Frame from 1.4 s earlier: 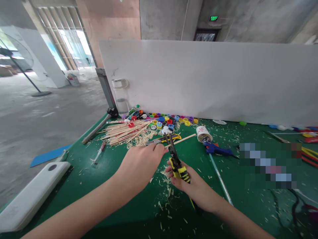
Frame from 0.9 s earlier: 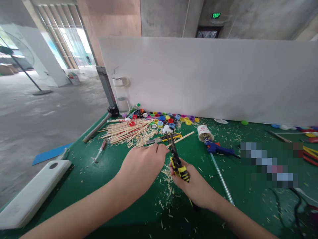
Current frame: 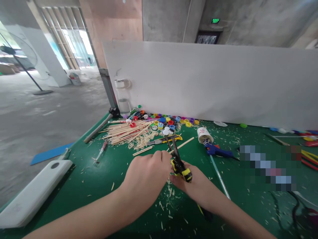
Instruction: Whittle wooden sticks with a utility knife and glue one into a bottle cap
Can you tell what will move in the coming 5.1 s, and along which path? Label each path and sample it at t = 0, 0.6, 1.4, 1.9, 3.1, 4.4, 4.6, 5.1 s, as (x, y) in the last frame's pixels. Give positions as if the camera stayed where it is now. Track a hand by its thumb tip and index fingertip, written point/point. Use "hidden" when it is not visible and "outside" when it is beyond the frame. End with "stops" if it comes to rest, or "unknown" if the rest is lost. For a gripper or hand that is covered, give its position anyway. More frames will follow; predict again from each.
left hand: (152, 164)/(163, 160) (157, 162)/(161, 163) (157, 163)/(161, 164) (152, 168)/(162, 165) (147, 173)/(159, 166) (159, 163)/(159, 165) (162, 157)/(158, 164) (155, 167)/(158, 166)
right hand: (168, 179)/(168, 168) (170, 176)/(169, 170) (177, 182)/(171, 166) (177, 188)/(168, 165) (179, 189)/(172, 175) (170, 179)/(173, 174) (172, 178)/(172, 173) (170, 177)/(173, 176)

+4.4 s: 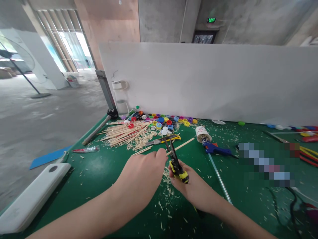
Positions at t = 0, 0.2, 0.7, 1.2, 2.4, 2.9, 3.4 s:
left hand: (157, 163)/(157, 166) (159, 157)/(156, 164) (153, 168)/(157, 167) (155, 163)/(156, 166) (148, 169)/(156, 165) (148, 174)/(158, 170) (149, 166)/(158, 162)

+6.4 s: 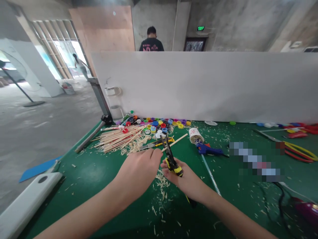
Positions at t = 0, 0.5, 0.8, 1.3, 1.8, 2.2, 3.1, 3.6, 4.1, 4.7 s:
wooden stick: (164, 149) (165, 152) (164, 151) (166, 154) (165, 152) (165, 153) stops
left hand: (152, 159)/(156, 158) (150, 162)/(157, 161) (151, 158)/(156, 159) (152, 166)/(160, 164) (148, 166)/(158, 164) (148, 168)/(157, 165) (157, 157)/(154, 168) (144, 177)/(157, 167) (158, 158)/(155, 164) (145, 169)/(153, 169)
right hand: (162, 172)/(163, 167) (165, 176)/(165, 169) (165, 176)/(164, 168) (170, 180)/(168, 174) (166, 176)/(166, 171) (166, 177)/(166, 173) (165, 173)/(165, 172) (166, 176)/(167, 173) (164, 173)/(165, 170) (165, 174)/(166, 175)

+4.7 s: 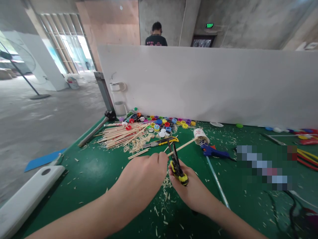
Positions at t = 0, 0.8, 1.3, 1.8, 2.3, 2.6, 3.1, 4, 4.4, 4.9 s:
left hand: (150, 168)/(158, 168) (147, 168)/(156, 165) (165, 160)/(159, 171) (159, 162)/(160, 163) (165, 158)/(161, 167) (163, 161)/(162, 168) (165, 155)/(160, 166) (162, 159)/(161, 164) (162, 160)/(162, 165) (161, 164)/(161, 166)
right hand: (170, 174)/(171, 175) (174, 179)/(173, 173) (173, 177)/(173, 172) (171, 175)/(172, 169) (174, 177)/(173, 170) (174, 176)/(175, 171) (172, 173)/(173, 168) (174, 175)/(172, 167) (174, 176)/(171, 167) (177, 176)/(174, 170)

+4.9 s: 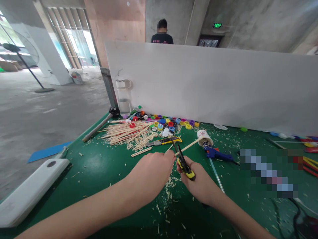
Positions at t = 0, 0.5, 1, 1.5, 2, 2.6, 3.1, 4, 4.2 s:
left hand: (167, 163)/(166, 165) (173, 152)/(169, 168) (174, 156)/(170, 158) (175, 156)/(170, 166) (172, 154)/(168, 161) (172, 158)/(168, 164) (166, 159)/(166, 161) (175, 157)/(170, 167) (176, 158)/(172, 168)
right hand: (181, 176)/(179, 170) (177, 172)/(176, 167) (177, 170)/(179, 166) (180, 173)/(179, 167) (178, 171)/(178, 165) (183, 174)/(181, 168) (182, 175)/(179, 168) (183, 174)/(181, 168) (185, 175)/(181, 166)

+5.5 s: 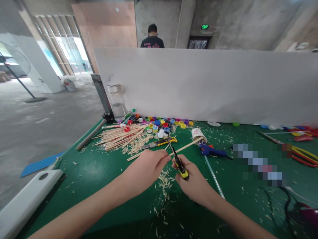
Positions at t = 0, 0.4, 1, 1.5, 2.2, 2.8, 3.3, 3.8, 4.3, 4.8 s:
left hand: (168, 156)/(165, 169) (168, 158)/(166, 168) (159, 165)/(163, 163) (158, 165)/(163, 165) (156, 167)/(163, 166) (159, 162)/(162, 164) (156, 171)/(163, 169) (158, 165)/(163, 165) (156, 170)/(164, 169) (153, 176)/(163, 171)

